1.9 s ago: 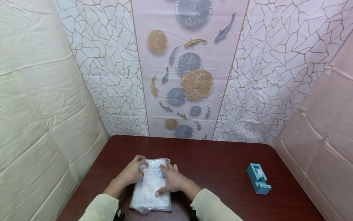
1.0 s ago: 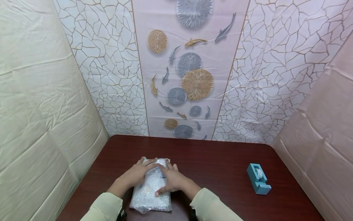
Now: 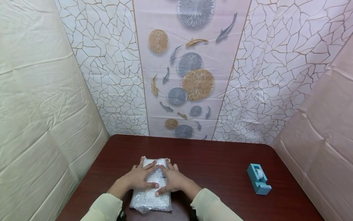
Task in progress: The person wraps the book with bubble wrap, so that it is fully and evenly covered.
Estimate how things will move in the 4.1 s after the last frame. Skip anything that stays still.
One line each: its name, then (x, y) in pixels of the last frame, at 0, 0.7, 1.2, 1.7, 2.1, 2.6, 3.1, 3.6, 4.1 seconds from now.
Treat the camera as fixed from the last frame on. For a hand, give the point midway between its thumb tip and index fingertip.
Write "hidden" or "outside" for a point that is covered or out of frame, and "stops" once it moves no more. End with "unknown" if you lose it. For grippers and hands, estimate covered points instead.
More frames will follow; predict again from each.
right hand: (162, 177) (162, 177) (162, 177) (169, 177) (177, 176) (194, 177) (210, 177) (225, 178) (235, 178)

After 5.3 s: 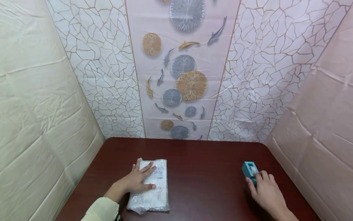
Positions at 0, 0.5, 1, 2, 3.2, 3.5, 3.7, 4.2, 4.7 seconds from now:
right hand: (253, 176) (259, 178) (259, 179) (260, 177) (262, 187) (262, 188) (259, 185) (255, 183) (256, 182)

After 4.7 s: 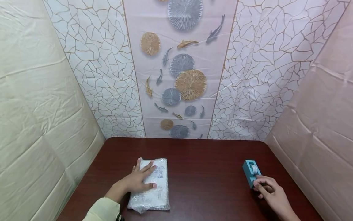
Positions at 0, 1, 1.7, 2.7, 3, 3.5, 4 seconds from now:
piece of clear tape: (256, 179) (257, 176) (255, 173) (236, 170) (229, 169) (217, 166) (204, 165)
right hand: (256, 180) (259, 176) (255, 173) (238, 168) (233, 166) (221, 165) (207, 165)

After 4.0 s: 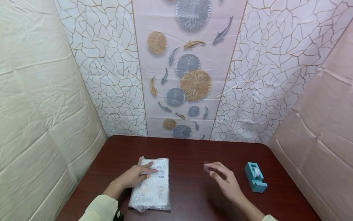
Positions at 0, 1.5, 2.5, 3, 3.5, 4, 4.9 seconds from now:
piece of clear tape: (207, 166) (173, 169) (156, 172) (153, 173) (151, 173) (149, 173) (147, 173)
left hand: (157, 173) (155, 172) (155, 172) (154, 172) (153, 170) stops
right hand: (210, 166) (177, 172) (162, 177) (157, 180) (155, 180) (153, 182) (151, 181)

